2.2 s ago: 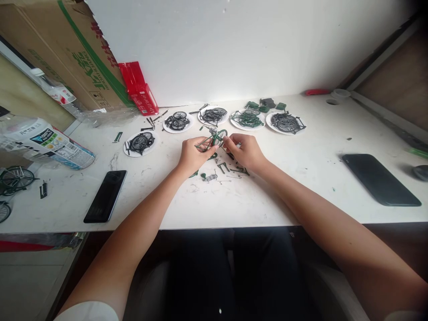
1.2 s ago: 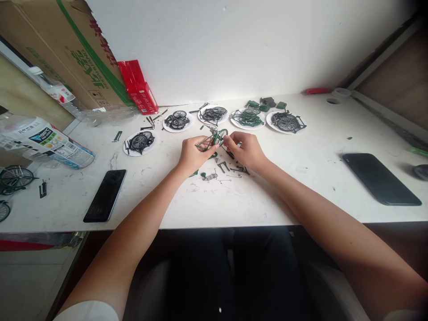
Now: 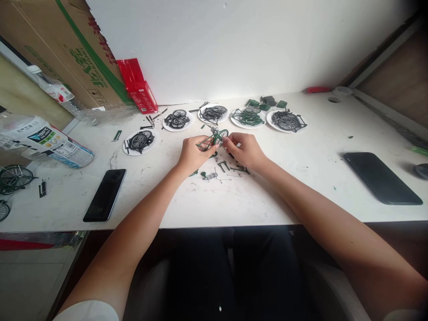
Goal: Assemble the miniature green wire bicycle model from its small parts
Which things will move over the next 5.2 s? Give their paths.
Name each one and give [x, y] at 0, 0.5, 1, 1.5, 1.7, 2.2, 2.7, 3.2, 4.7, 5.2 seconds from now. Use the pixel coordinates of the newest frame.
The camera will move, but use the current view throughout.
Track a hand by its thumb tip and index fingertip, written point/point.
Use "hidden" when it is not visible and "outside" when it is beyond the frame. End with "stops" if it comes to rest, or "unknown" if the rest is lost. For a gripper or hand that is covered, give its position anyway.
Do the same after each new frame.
right hand: [220, 137]/[228, 150] [221, 138]/[228, 151] [221, 138]/[227, 147] [222, 139]/[228, 147] [221, 138]/[228, 148] [222, 138]/[229, 150] [222, 139]/[230, 150] [221, 141]/[228, 151] [222, 144]/[228, 153] [223, 146]/[229, 154]

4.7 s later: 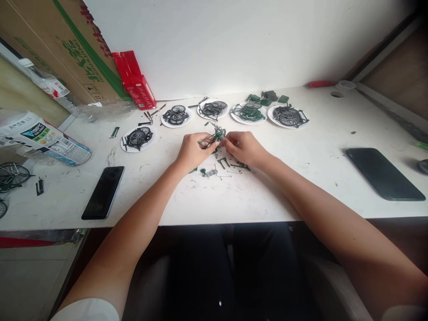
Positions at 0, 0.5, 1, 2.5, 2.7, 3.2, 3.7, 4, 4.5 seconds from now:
left hand: [220, 143]/[215, 146] [220, 143]/[215, 146] [219, 144]/[215, 147] [218, 146]/[213, 149] stops

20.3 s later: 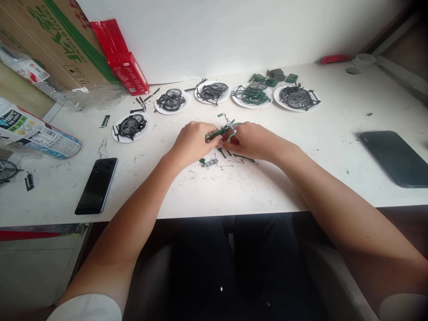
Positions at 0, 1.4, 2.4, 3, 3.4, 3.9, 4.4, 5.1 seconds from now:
miniature green bicycle model: [221, 131] [218, 125] [210, 121] [210, 121] stops
left hand: [221, 138]/[214, 144] [220, 130]/[216, 134] [224, 119]/[217, 121] [223, 120]/[217, 123] [222, 119]/[216, 124] [224, 122]/[216, 121] [225, 128]/[218, 120] [225, 126]/[219, 119]
right hand: [219, 145]/[226, 145] [222, 134]/[226, 140] [219, 120]/[222, 134] [219, 121]/[227, 133] [220, 119]/[226, 131] [223, 115]/[229, 131] [226, 110]/[230, 131] [227, 109]/[230, 133]

